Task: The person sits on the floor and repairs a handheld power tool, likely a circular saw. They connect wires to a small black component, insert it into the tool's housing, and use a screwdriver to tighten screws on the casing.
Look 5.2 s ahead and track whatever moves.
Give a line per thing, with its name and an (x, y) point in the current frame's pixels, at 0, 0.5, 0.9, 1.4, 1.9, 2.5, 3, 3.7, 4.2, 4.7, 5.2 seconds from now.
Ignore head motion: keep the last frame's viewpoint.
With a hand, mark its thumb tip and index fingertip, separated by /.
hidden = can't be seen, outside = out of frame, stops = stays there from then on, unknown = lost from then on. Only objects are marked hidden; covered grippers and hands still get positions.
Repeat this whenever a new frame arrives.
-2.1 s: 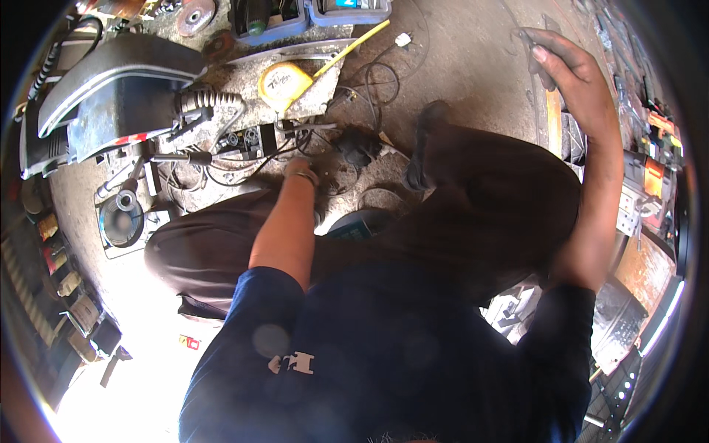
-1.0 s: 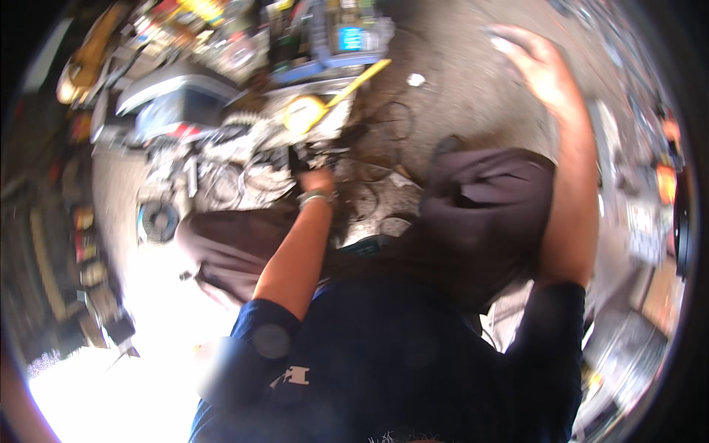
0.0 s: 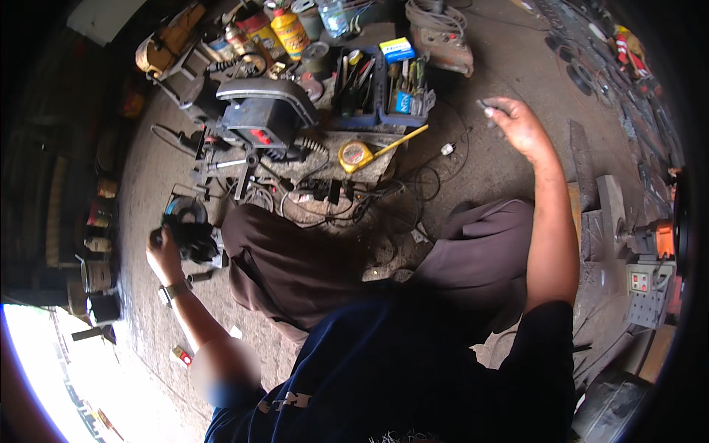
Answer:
metal drill bit: (489, 110) (499, 125) (487, 113) (454, 80) (445, 105) (417, 110) (417, 116) (434, 119) (431, 118) (423, 117) (420, 119)
left hand: (168, 224)/(165, 226) (262, 229)/(257, 233) (264, 217)/(261, 219) (205, 177)/(210, 167) (425, 96)/(430, 93) (397, 96)/(401, 97) (406, 102)/(411, 98) (412, 106)/(419, 101) (413, 107)/(420, 104) (404, 105)/(411, 106) (401, 110)/(406, 112)
right hand: (488, 112)/(482, 105) (496, 128)/(494, 126) (489, 116)/(485, 111) (456, 89)/(452, 81) (446, 114)/(445, 107) (424, 120)/(423, 110) (428, 118)/(428, 113) (436, 125)/(437, 117) (433, 126)/(435, 120) (428, 127)/(430, 123) (429, 131)/(433, 122)

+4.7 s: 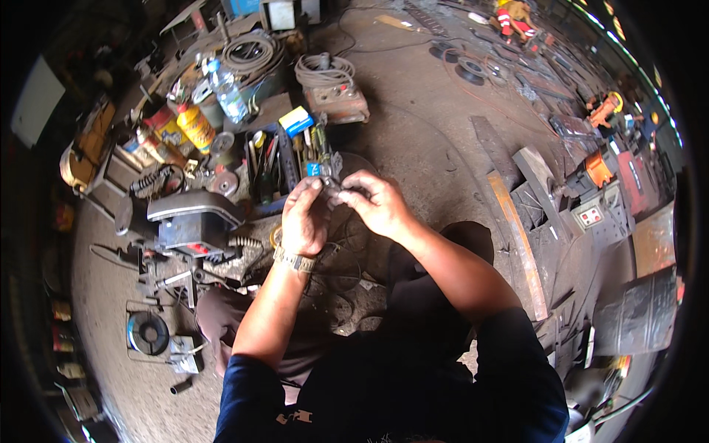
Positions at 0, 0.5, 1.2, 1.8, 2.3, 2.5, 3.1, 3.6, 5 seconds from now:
metal drill bit: (336, 187) (334, 189) (335, 191) (336, 189) (352, 189) stops
left hand: (316, 183)/(322, 181) (314, 187)/(320, 187) (315, 189)/(321, 188) (319, 187)/(325, 187) (329, 189)/(335, 185) stops
right hand: (343, 194)/(344, 190) (345, 198)/(347, 187) (348, 199)/(348, 188) (346, 197)/(347, 187) (356, 196)/(356, 189) stops

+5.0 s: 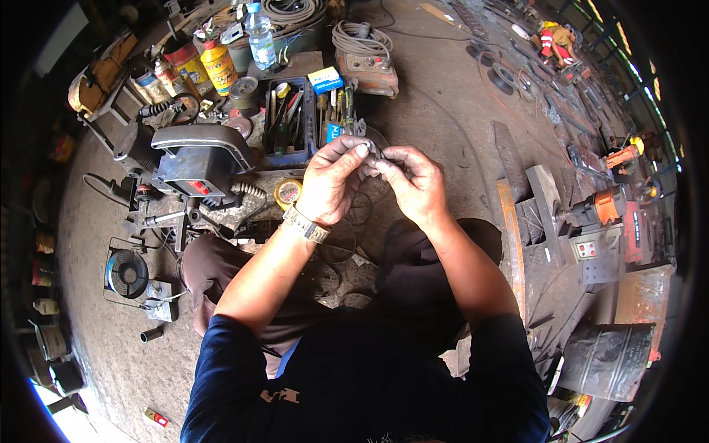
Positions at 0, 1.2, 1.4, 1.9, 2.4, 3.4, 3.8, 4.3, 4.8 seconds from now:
metal drill bit: (377, 153) (378, 152) (375, 151) (375, 150) (377, 148) (382, 152) (380, 153) (379, 156) (374, 169)
right hand: (379, 165)/(382, 156) (383, 164)/(386, 155) (383, 162)/(385, 152) (386, 160)/(388, 153) (389, 158)/(389, 151) (391, 158)/(390, 151) (388, 160)/(382, 152) (387, 161)/(380, 156) (374, 158)/(367, 157)

